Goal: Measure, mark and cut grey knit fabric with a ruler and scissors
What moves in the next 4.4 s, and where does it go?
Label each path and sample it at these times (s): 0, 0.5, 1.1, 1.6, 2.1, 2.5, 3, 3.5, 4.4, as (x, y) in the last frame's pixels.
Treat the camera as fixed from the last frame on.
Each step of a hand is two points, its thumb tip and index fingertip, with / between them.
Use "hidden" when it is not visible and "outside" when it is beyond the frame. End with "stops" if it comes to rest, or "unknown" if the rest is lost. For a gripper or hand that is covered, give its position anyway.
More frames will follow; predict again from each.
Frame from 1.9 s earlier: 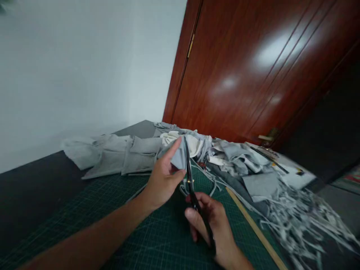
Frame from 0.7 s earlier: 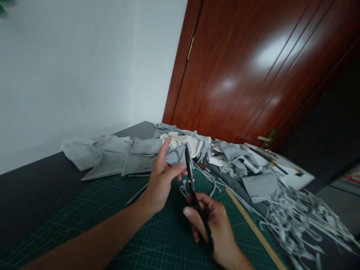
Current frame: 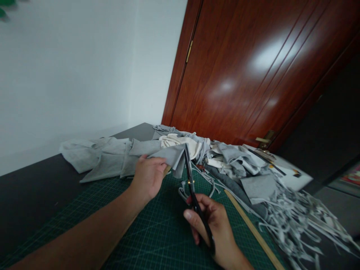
black tailor's scissors: (194, 198) (190, 200) (190, 202) (195, 206) (192, 208) (190, 211) (191, 209) (190, 212) (193, 210)
grey knit fabric piece: (170, 157) (166, 158) (165, 168) (153, 189) (142, 191) (145, 194) (135, 188) (132, 187) (133, 190)
left hand: (167, 160)/(156, 144) (162, 148)/(157, 140) (162, 151)/(156, 139) (167, 170)/(165, 169) (162, 161)/(165, 162) (154, 179)/(155, 169) (155, 159)/(148, 168) (155, 162)/(140, 171) (157, 168)/(152, 172)
right hand: (180, 212)/(185, 207) (176, 219)/(182, 210) (177, 226)/(183, 213) (188, 231)/(188, 217) (190, 237)/(187, 221) (189, 246)/(187, 224) (191, 244)/(189, 222) (201, 255)/(190, 223) (195, 257)/(192, 217)

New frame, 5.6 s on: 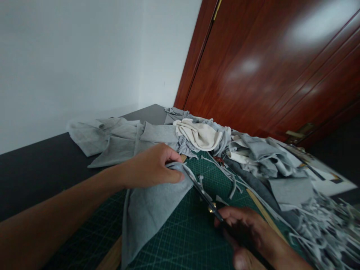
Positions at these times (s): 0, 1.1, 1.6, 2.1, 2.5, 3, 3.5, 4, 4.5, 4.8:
black tailor's scissors: (218, 217) (226, 228) (226, 228) (225, 230) (223, 230) (225, 231) (225, 233) (221, 232) stops
grey knit fabric piece: (150, 204) (149, 212) (150, 208) (146, 210) (145, 211) (144, 211) (149, 218) (145, 217) stops
left hand: (182, 179)/(176, 183) (181, 186)/(183, 182) (175, 177)/(174, 179) (175, 173)/(156, 177) (176, 172)/(155, 177) (182, 167)/(165, 176) (173, 173)/(173, 172) (179, 166)/(172, 174) stops
right hand: (234, 269)/(216, 223) outside/(231, 234) outside/(230, 237) outside/(228, 238) outside/(225, 239) outside/(227, 242) outside/(227, 242) outside/(220, 244) outside/(223, 249) outside/(224, 263)

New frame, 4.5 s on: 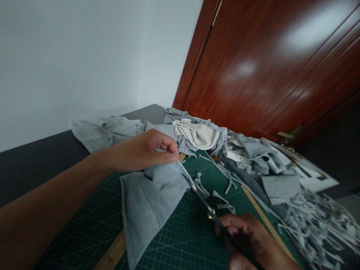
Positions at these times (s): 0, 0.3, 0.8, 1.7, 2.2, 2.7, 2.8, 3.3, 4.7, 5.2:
left hand: (179, 159)/(173, 166) (179, 160)/(174, 167) (181, 161)/(174, 168) (183, 156)/(172, 166) (185, 158)/(172, 167) (185, 158)/(173, 167) (185, 158)/(174, 167) (164, 178)/(176, 165) (187, 148)/(169, 160) (183, 146)/(165, 158)
right hand: outside/(218, 235) outside/(219, 246) outside/(217, 240) outside/(214, 237) outside/(217, 234) outside/(214, 246) outside/(214, 246) outside/(218, 247) outside/(211, 238) outside/(206, 235)

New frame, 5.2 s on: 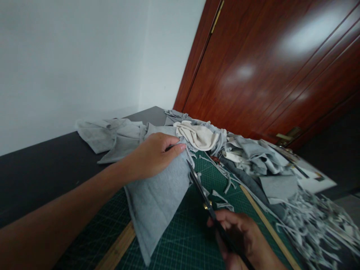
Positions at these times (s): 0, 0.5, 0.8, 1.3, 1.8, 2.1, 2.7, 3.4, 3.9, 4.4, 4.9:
black tailor's scissors: (212, 214) (211, 214) (210, 213) (211, 214) (209, 213) (208, 213) (208, 212) (209, 214) (207, 212) (206, 210) (206, 209)
left hand: (184, 147)/(168, 158) (186, 147)/(169, 158) (186, 146)/(168, 157) (182, 150)/(167, 153) (185, 152)/(170, 155) (185, 152)/(169, 155) (184, 155)/(176, 155) (187, 152)/(180, 154) (187, 159)/(190, 148) (187, 164)/(191, 136) (187, 164)/(190, 134)
right hand: outside/(206, 231) outside/(205, 228) (217, 267)/(206, 233) (211, 263)/(205, 234) outside/(202, 225) (213, 268)/(201, 228) (205, 258)/(201, 229) outside/(201, 226) (210, 269)/(200, 224) outside/(199, 218) (214, 269)/(200, 211)

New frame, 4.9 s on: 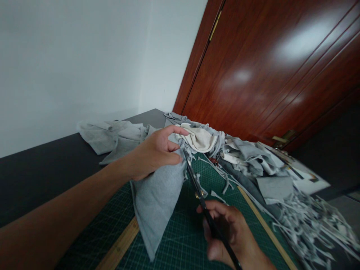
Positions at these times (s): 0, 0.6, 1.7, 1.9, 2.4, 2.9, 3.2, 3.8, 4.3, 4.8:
black tailor's scissors: (204, 208) (205, 207) (220, 167) (207, 166) (237, 163) (239, 163) (233, 166) (214, 173) (229, 166) (239, 164)
grey knit fabric piece: (157, 195) (157, 195) (165, 206) (166, 209) (180, 184) (184, 171) (184, 159) (178, 164) (183, 179) (188, 174)
left hand: (187, 164)/(189, 136) (189, 166)/(191, 137) (201, 186)/(202, 151) (202, 192)/(204, 156) (182, 173)/(185, 165) (186, 150)/(184, 141) (179, 139)/(179, 124) (175, 132)/(172, 139) (189, 174)/(189, 159) (189, 176)/(188, 173)
right hand: (212, 263)/(199, 209) (209, 260)/(197, 210) (203, 183)/(210, 172) (191, 187)/(200, 174) (220, 175)/(226, 168) (222, 174)/(227, 167) (215, 186)/(222, 172) (199, 198)/(206, 180) (213, 183)/(219, 173) (222, 178)/(228, 168)

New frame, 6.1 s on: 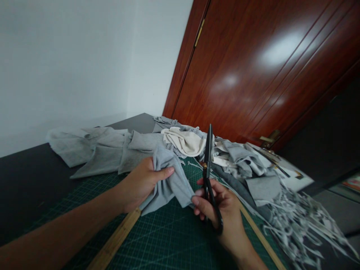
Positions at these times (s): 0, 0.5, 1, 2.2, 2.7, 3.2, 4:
black tailor's scissors: (206, 178) (194, 187) (173, 205) (169, 207) (171, 208) stops
grey knit fabric piece: (169, 181) (164, 180) (140, 149) (137, 149) (138, 148) (137, 147) (135, 144)
left hand: (183, 170)/(178, 171) (178, 165)/(172, 166) (148, 139)/(146, 138) (144, 135)/(143, 135) (145, 134)/(142, 137) (145, 133)/(143, 138) (146, 132)/(141, 133)
right hand: (187, 205)/(197, 185) (173, 216)/(184, 195) (173, 258)/(165, 216) (165, 263)/(162, 211) (165, 260)/(166, 213) (159, 265)/(165, 221) outside/(165, 228)

